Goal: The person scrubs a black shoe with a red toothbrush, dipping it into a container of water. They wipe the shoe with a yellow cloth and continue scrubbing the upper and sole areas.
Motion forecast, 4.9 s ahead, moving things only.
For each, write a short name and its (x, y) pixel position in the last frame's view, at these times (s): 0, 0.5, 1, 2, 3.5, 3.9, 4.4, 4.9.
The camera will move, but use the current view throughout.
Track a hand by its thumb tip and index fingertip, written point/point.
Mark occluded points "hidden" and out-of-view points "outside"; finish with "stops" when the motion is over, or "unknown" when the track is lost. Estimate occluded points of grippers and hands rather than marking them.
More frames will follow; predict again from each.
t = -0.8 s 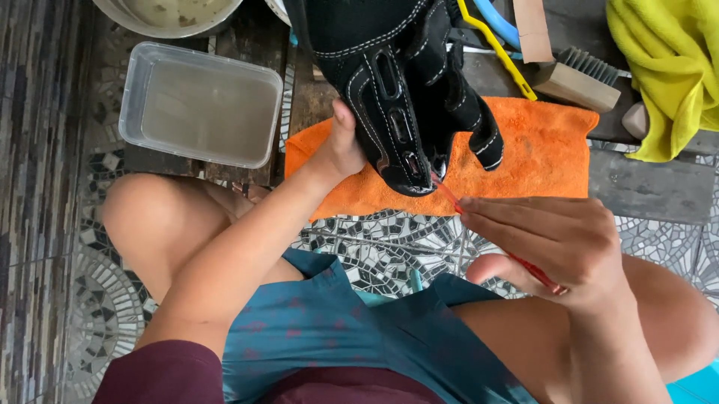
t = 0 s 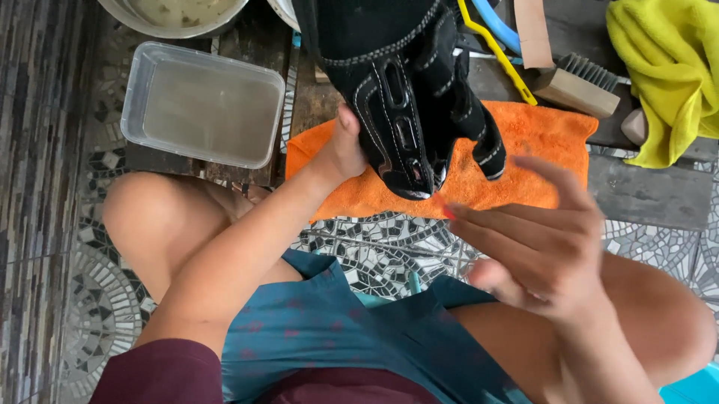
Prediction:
red toothbrush: (477, 238) (481, 244) (464, 236) (463, 248) (459, 253) (470, 263) (485, 225) (512, 243)
left hand: (345, 111)/(404, 87) (347, 112)/(411, 92) (352, 114)/(399, 79) (353, 120)/(405, 89) (350, 120)/(405, 90) (347, 123)/(407, 93) (343, 117)/(408, 113) (343, 115)/(398, 84)
right hand: (476, 276)/(453, 233) (508, 269)/(455, 245) (450, 264)/(447, 235) (441, 265)/(440, 244) (434, 271)/(433, 243) (437, 285)/(440, 256) (473, 249)/(457, 226) (506, 264)/(488, 238)

